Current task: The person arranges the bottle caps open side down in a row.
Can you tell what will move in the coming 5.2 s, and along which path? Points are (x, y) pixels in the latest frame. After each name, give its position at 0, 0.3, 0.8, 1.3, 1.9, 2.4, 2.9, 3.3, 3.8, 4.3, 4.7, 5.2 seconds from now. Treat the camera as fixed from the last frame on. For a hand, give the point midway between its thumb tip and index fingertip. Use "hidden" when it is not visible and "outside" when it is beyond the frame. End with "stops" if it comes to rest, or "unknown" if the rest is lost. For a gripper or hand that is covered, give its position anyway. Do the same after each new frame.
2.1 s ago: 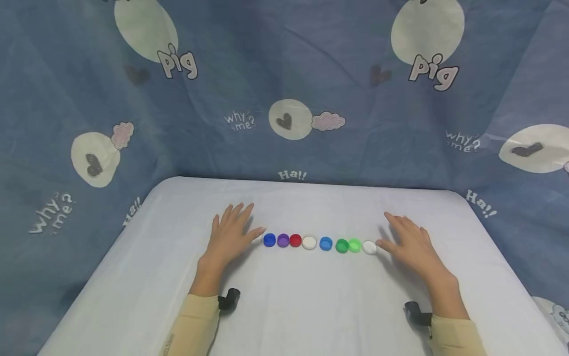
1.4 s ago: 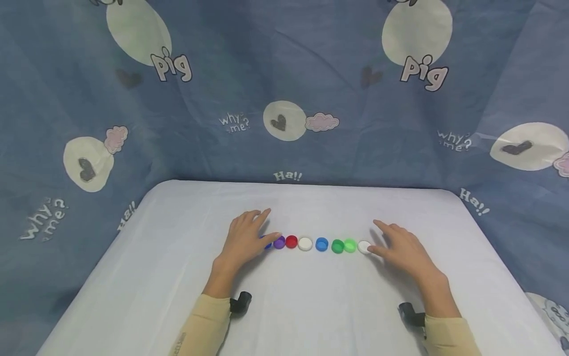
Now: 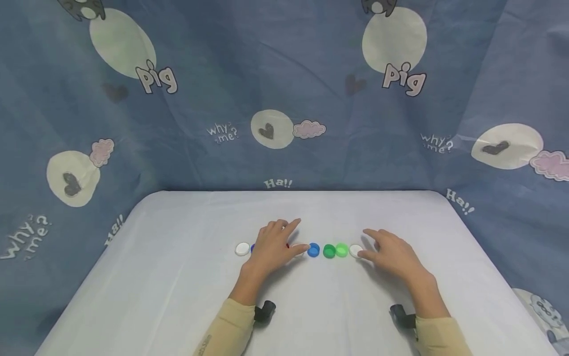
left hand: (295, 231) (303, 233) (317, 237) (326, 241) (336, 243) (342, 246) (344, 250) (345, 248) (345, 246) (345, 243) stops

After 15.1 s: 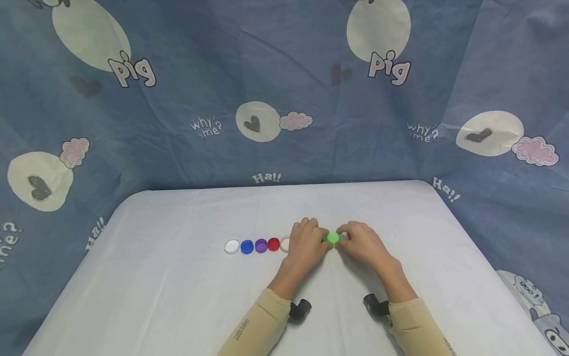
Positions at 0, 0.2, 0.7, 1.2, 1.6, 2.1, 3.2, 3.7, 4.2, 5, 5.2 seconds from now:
left hand: (321, 239) (321, 239) (321, 239) (317, 240) (308, 240) (306, 242) (307, 234) (305, 236) (305, 235) stops
right hand: (327, 238) (328, 238) (327, 237) (322, 237) (315, 239) (311, 244) (311, 239) stops

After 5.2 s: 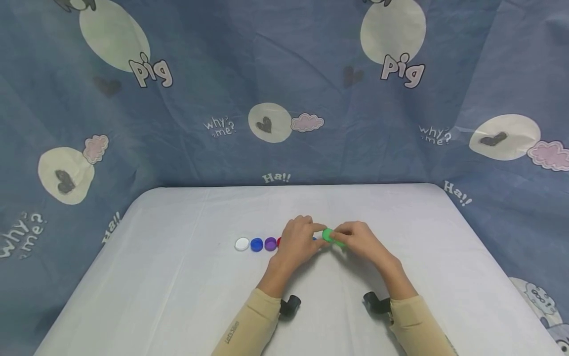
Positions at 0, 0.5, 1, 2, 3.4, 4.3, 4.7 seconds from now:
left hand: (318, 235) (319, 237) (317, 237) (317, 240) (306, 240) (302, 240) (301, 238)
right hand: (321, 236) (321, 237) (319, 237) (321, 240) (313, 239) (304, 241) (304, 239)

